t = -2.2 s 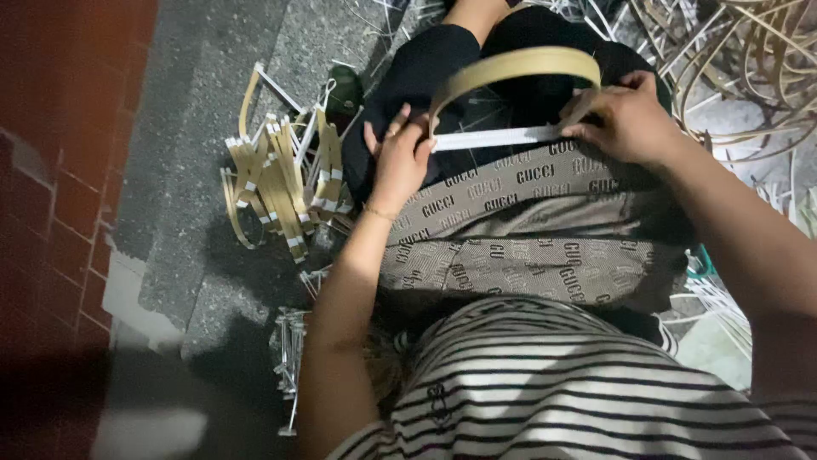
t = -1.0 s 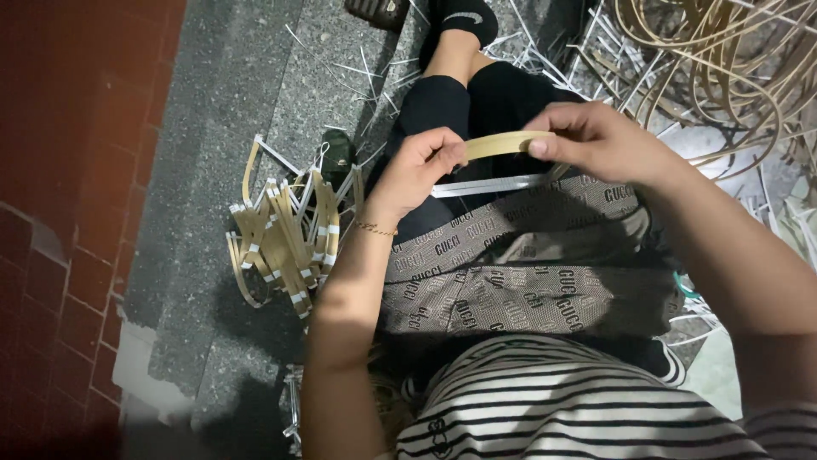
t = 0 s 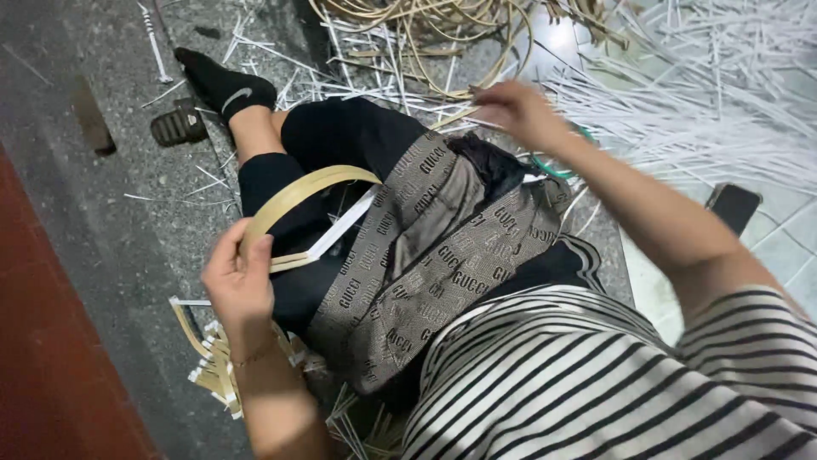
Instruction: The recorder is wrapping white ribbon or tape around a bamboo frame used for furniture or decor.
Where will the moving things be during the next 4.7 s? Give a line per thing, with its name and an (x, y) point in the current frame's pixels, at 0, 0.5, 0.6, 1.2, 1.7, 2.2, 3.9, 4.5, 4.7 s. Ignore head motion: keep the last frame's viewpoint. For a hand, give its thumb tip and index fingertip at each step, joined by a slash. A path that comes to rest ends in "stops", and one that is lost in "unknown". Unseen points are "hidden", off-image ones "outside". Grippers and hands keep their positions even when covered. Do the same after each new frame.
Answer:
arched bamboo frame with white crossbar: (300, 194) (297, 187) (297, 187) (297, 187) (297, 187) (297, 187) (334, 207) (337, 214) (331, 219)
long white ribbon strip: hidden (592, 35) (590, 44) (297, 159) (361, 187) (288, 182) hidden (251, 179) (257, 159)
green-handled scissors: (549, 151) (549, 151) (549, 151) (538, 124) (542, 143) (526, 204) (333, 370) stops
left hand: (263, 238)/(256, 222) (284, 245)/(277, 230) (371, 229)/(370, 226) (439, 194)/(447, 169) (377, 186)/(375, 182) (412, 171)/(412, 170) (278, 267)/(296, 258) (300, 262)/(310, 258) (304, 274)/(297, 253)
right hand: (477, 116)/(475, 102) (570, 67)/(578, 60) (567, 85)/(563, 84) (569, 139)/(567, 110) (541, 179)/(551, 137) (526, 225)/(522, 188) (470, 66)/(468, 67) (289, 231)/(278, 229) (291, 227)/(277, 227)

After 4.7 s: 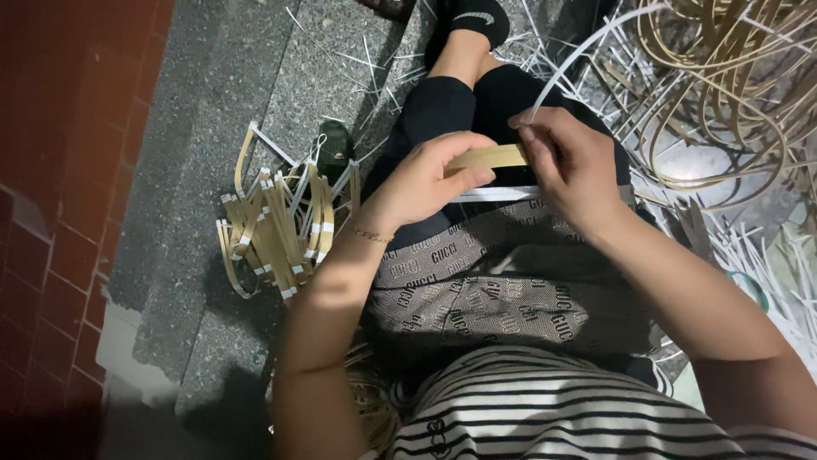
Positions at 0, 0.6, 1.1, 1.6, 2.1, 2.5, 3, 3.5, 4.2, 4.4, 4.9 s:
arched bamboo frame with white crossbar: (495, 157) (510, 158) (507, 163) (498, 163) (510, 181) (501, 186) (504, 177) (507, 190) (504, 189) (504, 197) (502, 196)
long white ribbon strip: (581, 49) (683, 64) (576, 258) (579, 238) (503, 106) (511, 102) (523, 268) (550, 119) (524, 271) (559, 205) (549, 101)
left hand: (492, 178)/(498, 156) (490, 169)/(496, 151) (488, 175)/(496, 156) (489, 177)/(493, 148) (493, 191)/(504, 169) (496, 200)/(504, 172) (495, 188)/(502, 169) (500, 207)/(509, 177) (500, 201)/(503, 183) (500, 210)/(502, 189) (497, 205)/(504, 179)
right hand: (528, 131)/(519, 120) (612, 100)/(618, 92) (517, 205)/(526, 212) (516, 191)/(516, 189) (497, 118)/(515, 132) (519, 185)/(517, 177) (503, 246)/(509, 236) (509, 123)/(515, 130) (513, 245)/(514, 243) (515, 162)/(525, 162) (601, 95)/(609, 104)

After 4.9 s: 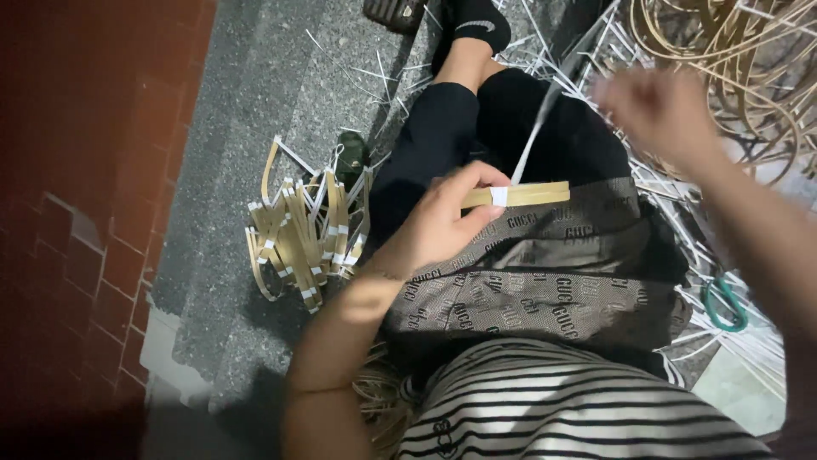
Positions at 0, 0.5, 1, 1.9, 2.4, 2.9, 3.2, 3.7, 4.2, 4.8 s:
arched bamboo frame with white crossbar: (506, 195) (510, 197) (508, 192) (508, 194) (499, 189) (506, 193) (505, 194) (511, 172) (515, 190) (512, 199)
long white ribbon strip: (549, 100) (564, 148) (561, 115) (531, 188) (510, 240) (430, 202) (441, 119) (471, 235) (624, 200) (593, 98)
left hand: (497, 205)/(503, 179) (507, 209)/(503, 188) (505, 204)/(510, 177) (505, 208)/(513, 182) (501, 202)/(508, 183) (497, 218)/(479, 183) (485, 206)/(495, 182) (494, 180)/(507, 163) (505, 198)/(509, 178) (515, 209)/(523, 185)
right hand: (601, 92)/(610, 100) (524, 159)/(530, 154) (618, 51)/(620, 70) unknown

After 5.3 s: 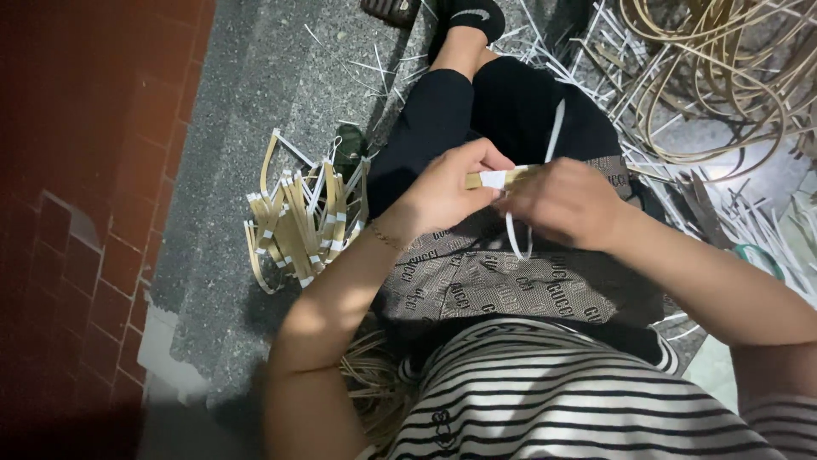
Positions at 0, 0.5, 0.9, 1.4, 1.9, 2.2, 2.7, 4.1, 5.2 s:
arched bamboo frame with white crossbar: (495, 179) (510, 186) (502, 186) (495, 190) (491, 190) (497, 174) (498, 163) (508, 198) (448, 173)
long white ribbon strip: (517, 245) (741, 4) (627, 246) (549, 45) (574, 66) (461, 103) (553, 265) (690, 253) (404, 83)
left hand: (495, 194)/(504, 171) (516, 196)/(514, 172) (513, 196)/(497, 163) (517, 202)/(488, 167) (519, 196)/(480, 170) (507, 168)/(473, 145) (495, 157)/(467, 136) (504, 210)/(507, 179) (391, 147)/(397, 142)
right hand: (530, 213)/(519, 201) outside (562, 149)/(551, 137) (510, 165)/(505, 142) (509, 166)/(500, 152) (523, 194)/(517, 174) (552, 200)/(544, 179) (562, 222)/(554, 202) (592, 183)/(579, 168)

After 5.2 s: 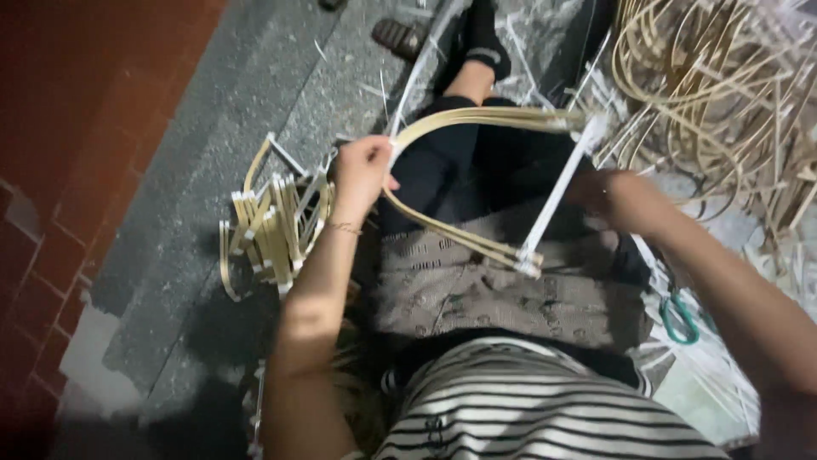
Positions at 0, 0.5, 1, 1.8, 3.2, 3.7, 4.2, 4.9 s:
arched bamboo frame with white crossbar: (447, 172) (500, 149) (497, 158) (498, 193) (498, 180) (523, 165) (546, 200) (506, 178)
long white ribbon strip: (411, 77) (442, 141) (467, 162) (506, 196) (560, 161) (563, 133) (532, 164) (526, 203)
left hand: (392, 141)/(398, 137) (462, 177)/(469, 171) (468, 181)/(477, 178) (485, 194)/(492, 192) (506, 206)/(504, 196) (495, 191)/(498, 191) (501, 189)/(501, 188) (490, 189)/(503, 188)
right hand: (584, 194)/(573, 178) (516, 181)/(511, 178) unknown

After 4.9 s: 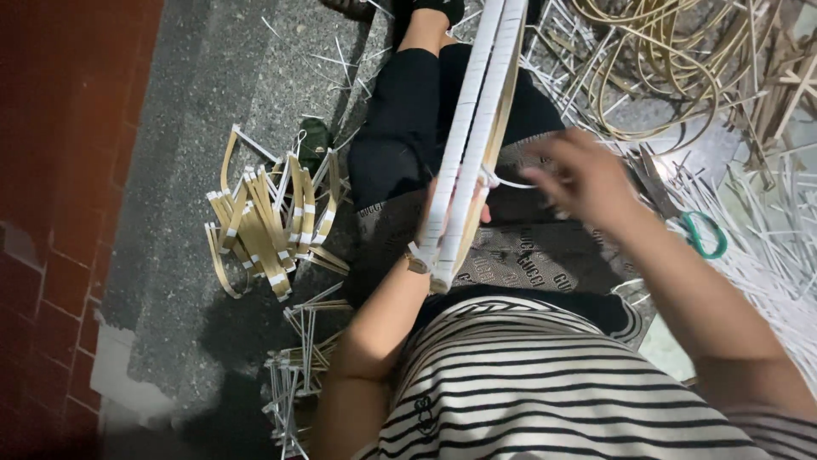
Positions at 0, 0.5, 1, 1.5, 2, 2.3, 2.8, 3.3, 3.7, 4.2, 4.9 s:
arched bamboo frame with white crossbar: (485, 160) (515, 165) (493, 171) (474, 182) (485, 250) (510, 264) (578, 148) (582, 140) (591, 142) (474, 45) (441, 116)
long white ribbon strip: (511, 183) (510, 167) (514, 173) (519, 180) (538, 212) (601, 240) (647, 165) (666, 151) (703, 161) hidden hidden
green-handled scissors: (677, 213) (677, 213) (677, 213) (677, 213) (677, 213) (677, 213) (673, 229) (670, 277) (653, 237) (671, 265) hidden
left hand: (470, 173)/(484, 170) (497, 181)/(498, 178) (492, 180)/(494, 178) (501, 194)/(506, 187) (505, 213)/(512, 209) (545, 242)/(548, 254) (589, 164)/(599, 153) (601, 151)/(617, 143) (602, 168)/(617, 159) (455, 106)/(465, 90) (421, 142)/(421, 111)
right hand: (533, 180)/(535, 155) (521, 174)/(535, 165) (513, 175)/(528, 160) (545, 176)/(541, 185) (553, 219)/(555, 219) (625, 239)/(653, 240) (682, 270)/(694, 219) (661, 284)/(668, 247) (641, 268)/(674, 233) (667, 287)/(689, 267) (599, 148)/(600, 144)

